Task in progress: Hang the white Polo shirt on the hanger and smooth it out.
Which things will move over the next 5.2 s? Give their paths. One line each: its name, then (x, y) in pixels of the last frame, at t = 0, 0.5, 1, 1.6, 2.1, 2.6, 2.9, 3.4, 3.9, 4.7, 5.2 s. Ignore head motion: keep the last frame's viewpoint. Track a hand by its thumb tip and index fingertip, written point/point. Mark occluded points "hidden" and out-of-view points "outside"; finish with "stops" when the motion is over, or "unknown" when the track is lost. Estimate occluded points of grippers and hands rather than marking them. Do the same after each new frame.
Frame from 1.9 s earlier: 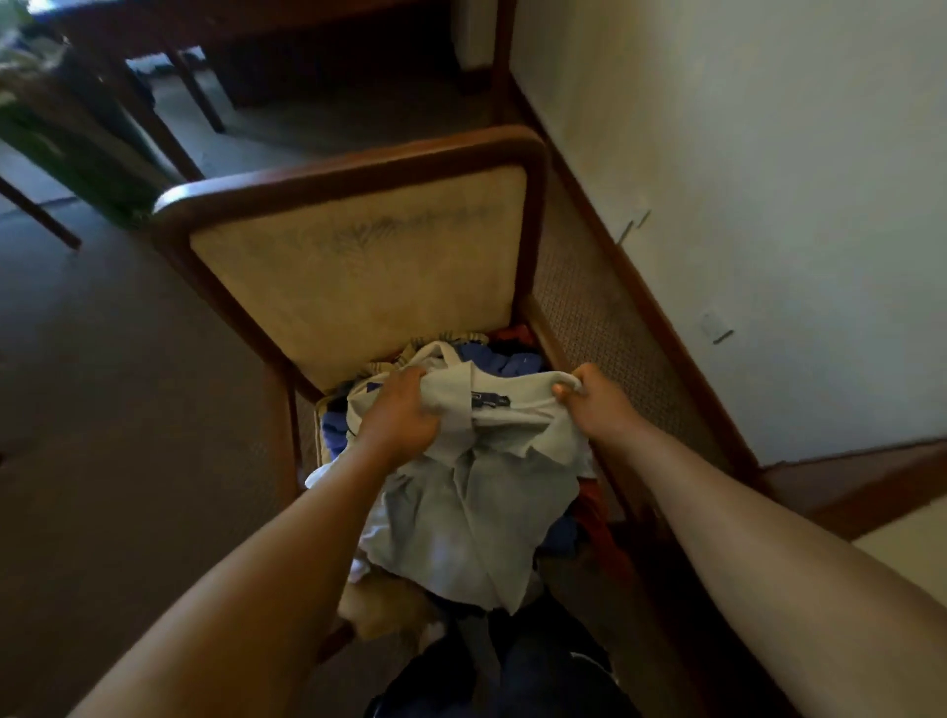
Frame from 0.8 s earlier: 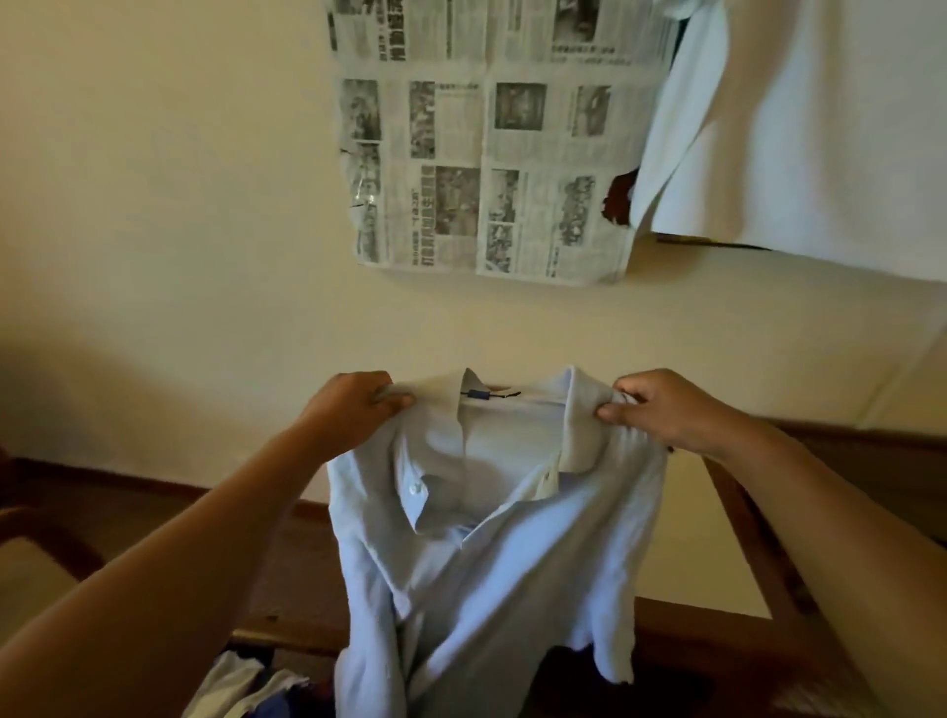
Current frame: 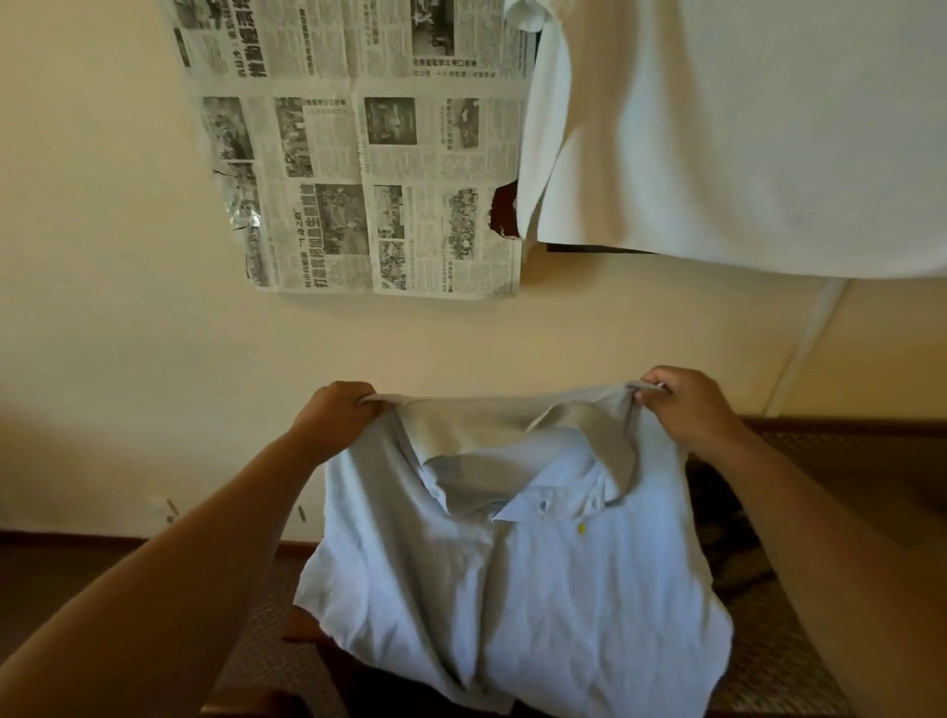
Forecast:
white polo shirt: (518, 570) (507, 593) (489, 531) (488, 524) (495, 528) (488, 529) (494, 526) (501, 519) (496, 520) (490, 510) (491, 513)
black plastic hanger: (496, 429) (496, 429) (496, 429) (496, 429) (496, 429) (494, 430) (504, 407) (563, 384) (559, 396) (493, 412) (480, 425)
left hand: (375, 403)/(373, 420) (382, 431)/(389, 444) (405, 421)/(400, 428) (403, 419)/(399, 426) (444, 425)/(430, 420) (451, 447)/(447, 440) (437, 434)/(447, 430) (443, 408)/(454, 406) (431, 406)/(440, 404) (453, 403)/(462, 404) (465, 427)/(469, 408)
right hand: (639, 392)/(641, 404) (622, 432)/(638, 451) (593, 410)/(606, 420) (572, 418)/(577, 425) (551, 425)/(554, 428) (516, 427)/(516, 422) (524, 409)/(522, 406) (581, 385)/(579, 389) (577, 390)/(575, 393) (514, 411)/(515, 415) (515, 429)/(520, 426)

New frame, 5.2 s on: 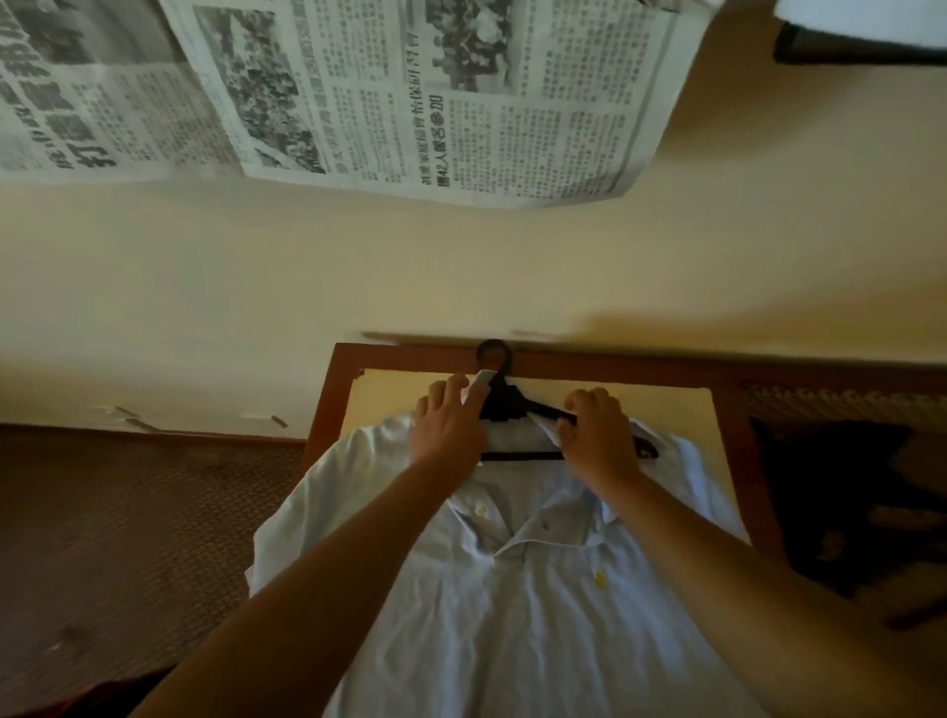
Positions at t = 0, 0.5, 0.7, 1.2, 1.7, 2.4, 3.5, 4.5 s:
white polo shirt: (521, 592) (524, 603) (518, 607) (526, 604) (509, 609) (519, 605) (518, 616) (518, 608)
left hand: (477, 419)/(484, 379) (535, 459)/(541, 443) (511, 460)/(524, 444) (505, 461)/(518, 447) (484, 455)/(490, 439) (491, 420)/(490, 413) (497, 501)/(500, 506) (506, 507)/(512, 507)
right hand: (564, 421)/(572, 411) (618, 479)/(615, 488) (633, 471)/(626, 486) (607, 417)/(621, 445) (544, 414)/(540, 430) (550, 408)/(547, 422) (543, 508)/(544, 524) (526, 505)/(520, 520)

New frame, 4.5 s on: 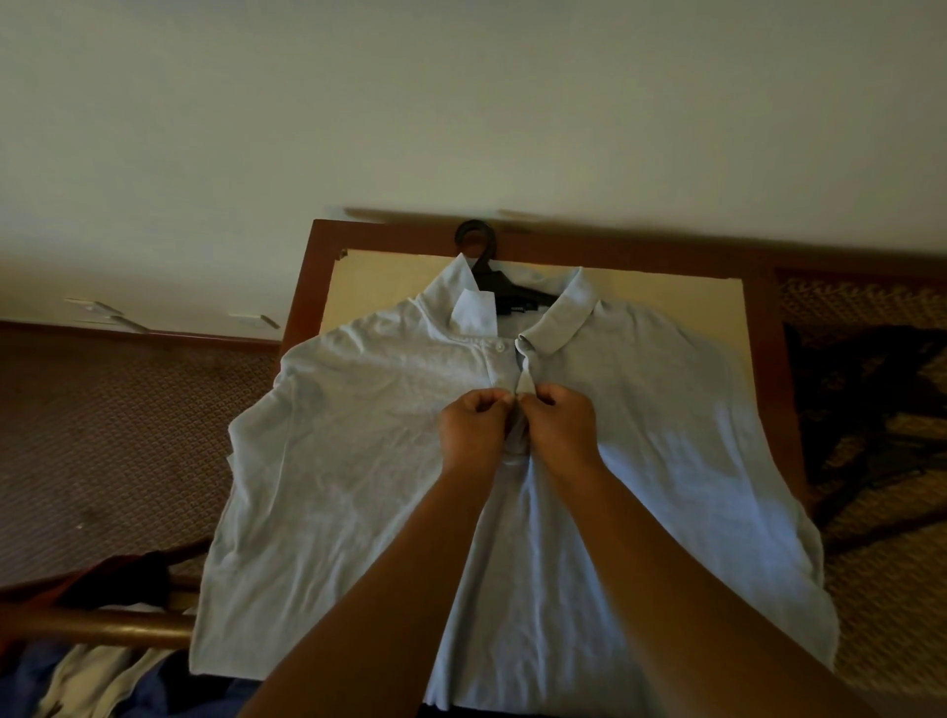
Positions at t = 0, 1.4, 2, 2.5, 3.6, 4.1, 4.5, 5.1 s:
left hand: (505, 400)/(512, 400) (496, 397)/(497, 392) (464, 372)/(475, 354) (497, 343)/(500, 345) (503, 345)/(517, 353) (497, 354)/(512, 361) (512, 350)/(517, 349) (492, 365)/(515, 354)
right hand: (527, 399)/(519, 414) (523, 397)/(522, 412) (505, 351)/(530, 338) (508, 342)/(523, 349) (528, 344)/(516, 350) (530, 347)/(512, 354) (516, 349)/(511, 352) (518, 355)/(514, 369)

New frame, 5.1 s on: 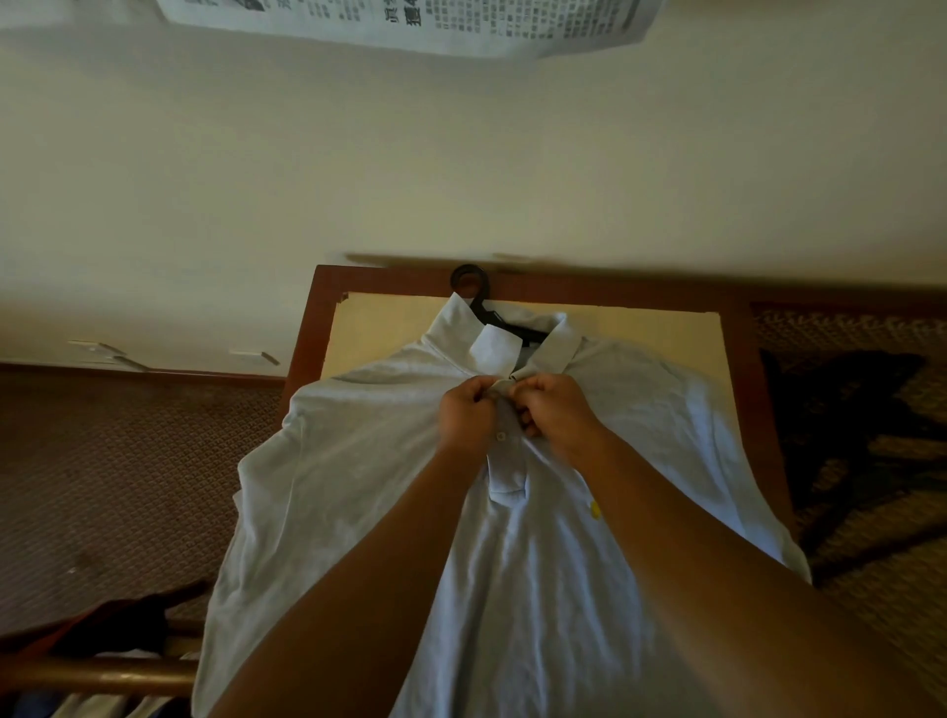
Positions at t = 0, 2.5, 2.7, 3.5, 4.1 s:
white polo shirt: (513, 540) (525, 505) (524, 508) (522, 524) (520, 526)
black plastic hanger: (491, 321) (521, 325) (518, 329) (527, 327) (527, 327)
right hand: (511, 389)/(508, 403) (588, 305)/(577, 309) (593, 312)/(579, 310) (490, 364)/(485, 359) (533, 375)/(524, 354)

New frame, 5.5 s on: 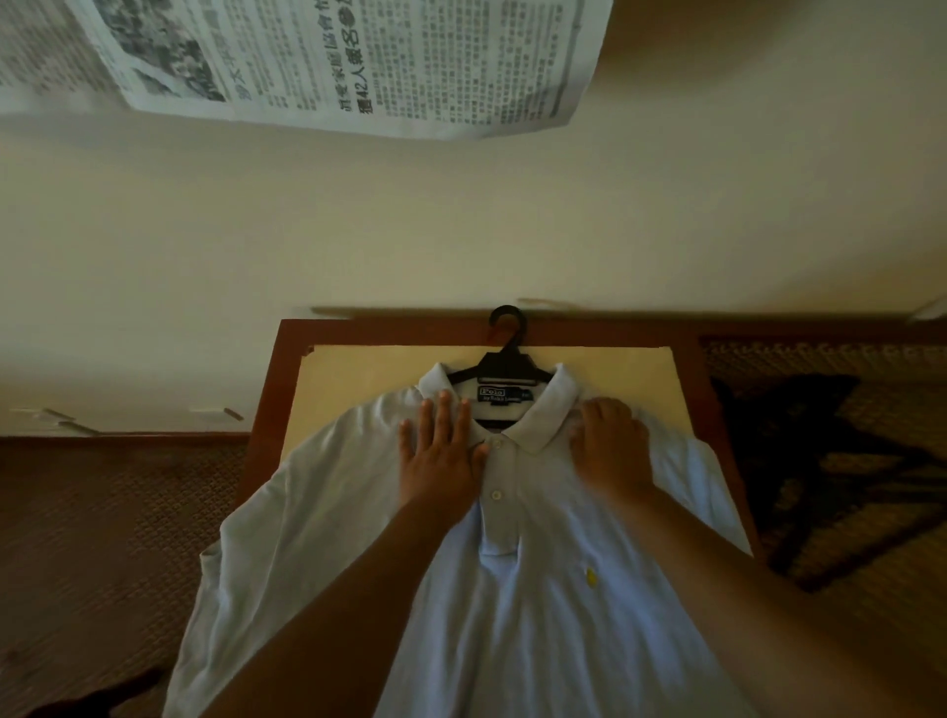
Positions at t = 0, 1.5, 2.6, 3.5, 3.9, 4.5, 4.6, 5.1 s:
white polo shirt: (496, 570) (513, 609) (491, 613) (457, 625) (455, 626) (463, 620) (470, 615) (470, 615)
left hand: (486, 437)/(460, 391) (645, 478)/(618, 428) (371, 601)/(354, 519) (74, 608)/(109, 606) (104, 597)/(129, 560) (104, 583)/(87, 532) (167, 551)/(146, 495) (352, 458)/(342, 419)
right hand: (576, 427)/(584, 410) (828, 476)/(844, 494) (509, 592)/(536, 555) (300, 539)/(359, 493) (302, 519)/(344, 469) (326, 504)/(359, 455) (331, 498)/(365, 448) (451, 408)/(468, 385)

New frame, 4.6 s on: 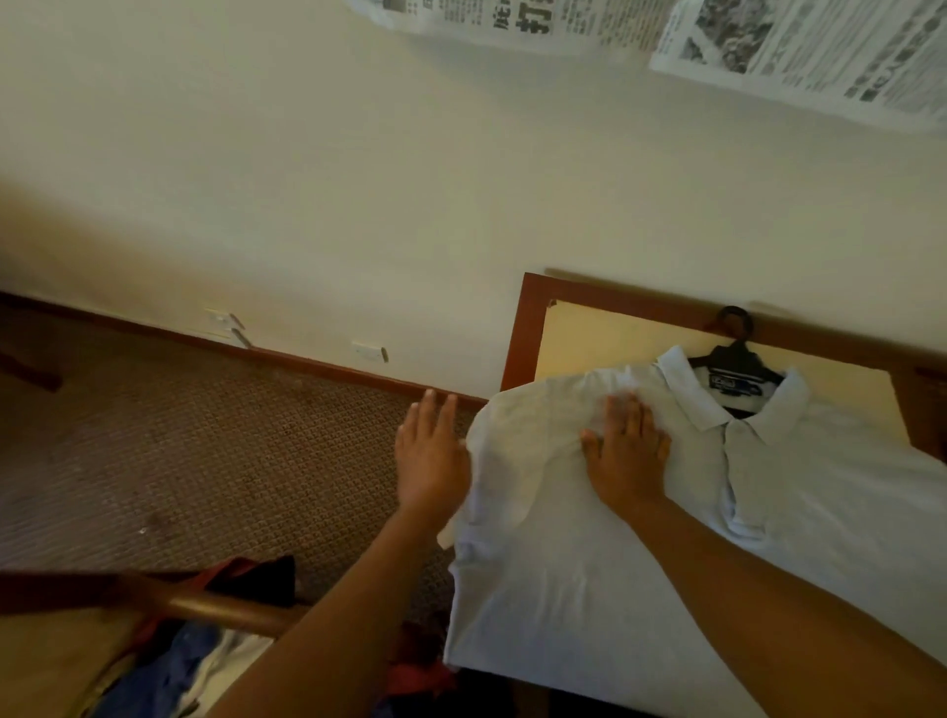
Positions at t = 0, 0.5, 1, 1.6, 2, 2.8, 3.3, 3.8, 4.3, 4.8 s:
white polo shirt: (718, 555) (718, 555) (733, 556) (880, 610) outside outside outside outside outside hidden
black plastic hanger: (734, 360) (734, 360) (737, 363) outside outside hidden hidden hidden hidden hidden
left hand: (456, 439)/(443, 389) (623, 399)/(607, 365) (683, 368)/(661, 351) (875, 364)/(843, 355) outside outside unknown
right hand: (586, 431)/(615, 395) (718, 375)/(727, 360) (797, 394)/(813, 378) outside outside unknown

